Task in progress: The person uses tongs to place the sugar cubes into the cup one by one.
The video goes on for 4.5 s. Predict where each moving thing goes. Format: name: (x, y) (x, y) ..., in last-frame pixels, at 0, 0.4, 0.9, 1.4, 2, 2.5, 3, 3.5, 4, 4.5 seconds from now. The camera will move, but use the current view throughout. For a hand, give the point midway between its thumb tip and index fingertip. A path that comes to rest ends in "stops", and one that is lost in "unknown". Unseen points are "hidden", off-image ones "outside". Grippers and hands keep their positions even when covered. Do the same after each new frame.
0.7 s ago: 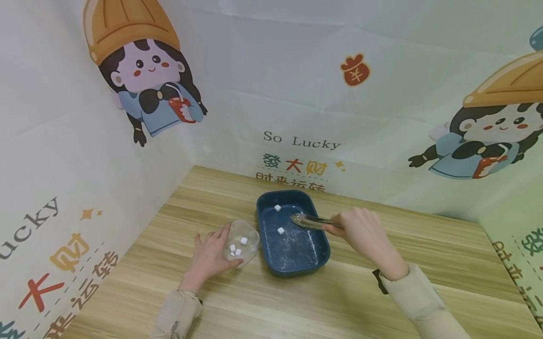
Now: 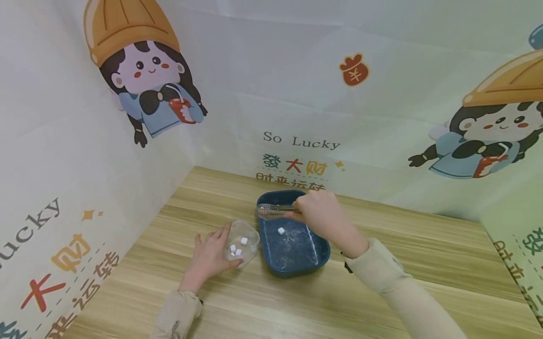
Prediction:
metal tongs: (280, 210) (263, 219) (255, 227) (258, 226) (263, 227) (273, 225) (285, 220) (292, 218) (298, 219) (292, 226)
white sugar cube: (260, 208) (245, 216) (240, 225) hidden hidden hidden hidden hidden hidden hidden
right hand: (288, 215) (271, 221) (264, 226) (267, 227) (272, 227) (281, 226) (291, 224) (298, 220) (301, 221) (295, 224)

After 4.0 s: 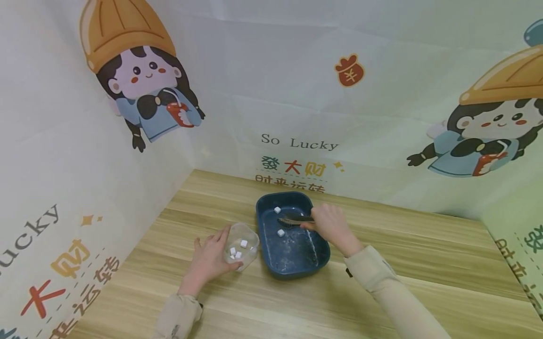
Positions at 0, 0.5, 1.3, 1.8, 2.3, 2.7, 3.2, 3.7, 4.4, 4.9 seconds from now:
metal tongs: (297, 220) (291, 227) (289, 230) (293, 229) (305, 223) (313, 219) (315, 218) (309, 215) (282, 219) (271, 225)
white sugar cube: (281, 233) (281, 232) (281, 232) (281, 229) (288, 222) (293, 216) (291, 210) (282, 206) (255, 210) (245, 218)
right hand: (300, 222) (294, 226) (292, 227) (296, 228) (306, 227) (313, 225) (318, 226) (315, 226) (287, 224) (280, 231)

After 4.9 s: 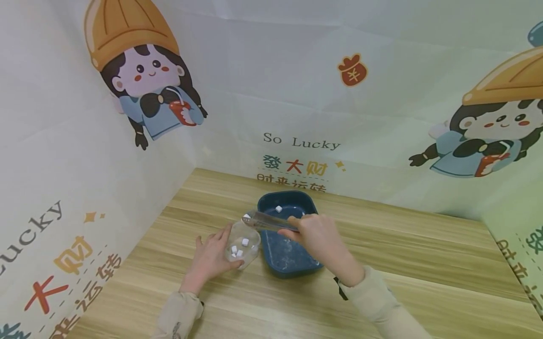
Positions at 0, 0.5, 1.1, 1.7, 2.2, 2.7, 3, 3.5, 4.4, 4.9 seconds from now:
metal tongs: (272, 223) (265, 231) (268, 230) (270, 230) (279, 229) (292, 228) (299, 227) (308, 220) (300, 208) (290, 208)
white sugar cube: (247, 217) (242, 225) (240, 247) stops
right hand: (282, 230) (274, 234) (277, 235) (279, 235) (288, 235) (297, 233) (305, 232) (311, 225) (303, 211) (292, 210)

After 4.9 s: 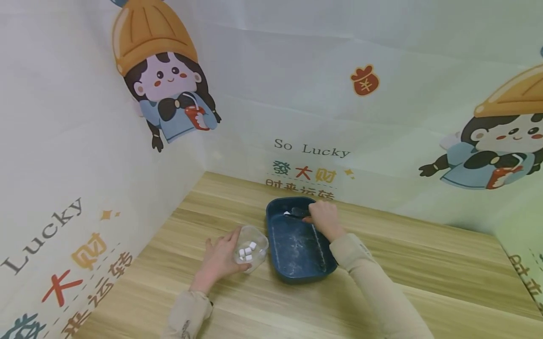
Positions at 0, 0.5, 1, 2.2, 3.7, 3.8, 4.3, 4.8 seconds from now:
metal tongs: (298, 214) (296, 215) (296, 214) (307, 217) (334, 251) (334, 252) (323, 254) (305, 235)
white sugar cube: (287, 213) (287, 213) (287, 214) (291, 214) (308, 238) (306, 240) (292, 237) (276, 220)
right hand: (300, 216) (297, 216) (297, 216) (310, 222) (337, 258) (336, 260) (325, 260) (310, 243)

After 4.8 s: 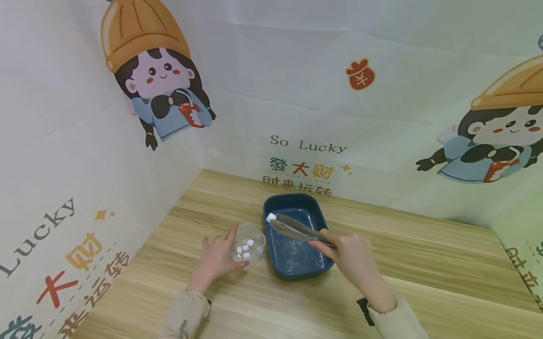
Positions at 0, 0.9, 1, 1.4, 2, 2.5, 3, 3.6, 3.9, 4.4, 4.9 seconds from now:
metal tongs: (302, 232) (275, 227) (273, 228) (274, 228) (276, 231) (289, 233) (306, 237) (323, 244) (329, 254) (327, 278) (319, 290)
white sugar cube: (271, 218) (248, 221) (247, 222) hidden hidden hidden hidden hidden hidden hidden hidden
right hand: (307, 240) (283, 232) (282, 233) (282, 234) (284, 236) (292, 238) (306, 239) (325, 245) (331, 253) (324, 270) (314, 282)

